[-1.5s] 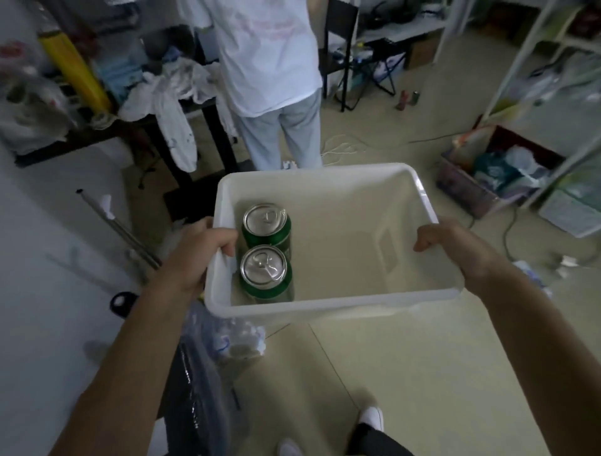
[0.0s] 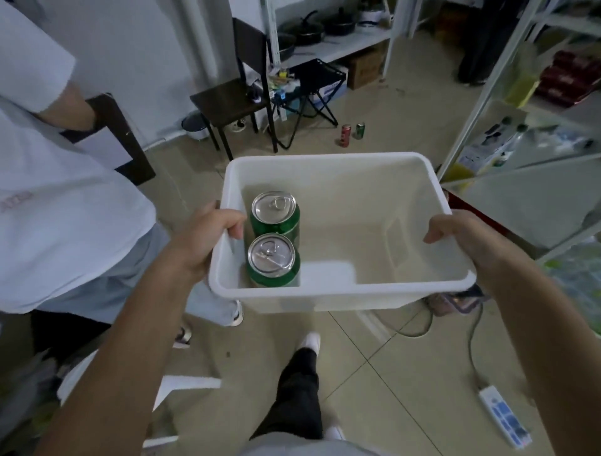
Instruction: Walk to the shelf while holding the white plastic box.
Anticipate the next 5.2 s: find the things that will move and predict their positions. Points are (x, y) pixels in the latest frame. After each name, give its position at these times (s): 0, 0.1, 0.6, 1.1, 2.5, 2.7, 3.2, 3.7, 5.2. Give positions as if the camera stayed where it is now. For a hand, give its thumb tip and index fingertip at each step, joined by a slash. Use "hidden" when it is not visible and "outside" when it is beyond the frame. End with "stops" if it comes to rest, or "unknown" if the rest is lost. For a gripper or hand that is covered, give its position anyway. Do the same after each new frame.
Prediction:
white plastic box: (340, 230) (336, 191) (354, 64) (362, 13) outside outside outside outside (319, 37)
left hand: (241, 235)/(250, 220) (248, 191)/(254, 184) (295, 55)/(295, 55) (317, 5)/(321, 4) outside outside outside outside (329, 42)/(325, 44)
right hand: (427, 240)/(408, 235) (412, 197)/(395, 196) (401, 66)/(394, 66) (398, 12)/(395, 12) outside outside outside outside (313, 31)/(310, 34)

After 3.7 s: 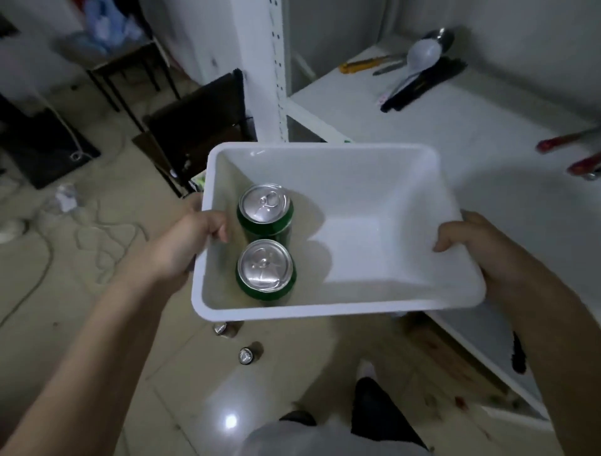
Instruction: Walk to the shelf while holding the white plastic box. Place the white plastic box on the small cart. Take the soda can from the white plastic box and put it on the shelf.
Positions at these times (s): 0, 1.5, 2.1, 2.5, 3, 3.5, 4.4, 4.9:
white plastic box: (336, 230) (293, 222) (282, 220) (284, 223) (279, 228) stops
green soda can: (265, 212) (265, 212) (265, 212) (265, 212) (265, 212) (262, 219) (279, 159) (448, 74)
green soda can: (266, 270) (266, 270) (266, 270) (266, 270) (266, 270) (271, 260) (298, 197) (461, 121)
left hand: (223, 239)/(231, 218) (261, 241)/(256, 235) (255, 245)/(250, 237) (255, 240)/(249, 237) (244, 222)/(225, 212) (268, 227)/(259, 219) (287, 170)/(282, 157) (435, 80)/(453, 65)
right hand: (428, 247)/(411, 235) (323, 206)/(314, 202) (308, 207)/(302, 203) (309, 208)/(303, 204) (293, 190)/(290, 180) (263, 253)/(268, 238) (297, 196)/(295, 177) (456, 118)/(462, 100)

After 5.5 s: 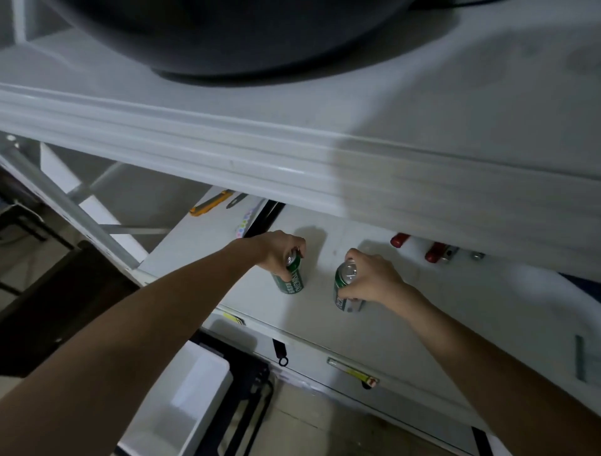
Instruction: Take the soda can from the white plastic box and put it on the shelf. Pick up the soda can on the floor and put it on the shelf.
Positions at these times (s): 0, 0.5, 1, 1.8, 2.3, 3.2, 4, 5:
green soda can: outside outside outside outside outside outside outside (437, 305)
red soda can: outside outside outside outside outside outside outside (515, 340)
left hand: (287, 279)/(300, 256) (285, 269)/(288, 233) outside outside outside outside outside (440, 326)/(441, 278)
right hand: (340, 293)/(347, 267) (322, 273)/(333, 234) (74, 345)/(58, 327) outside outside outside outside/(110, 433) (490, 347)/(532, 323)

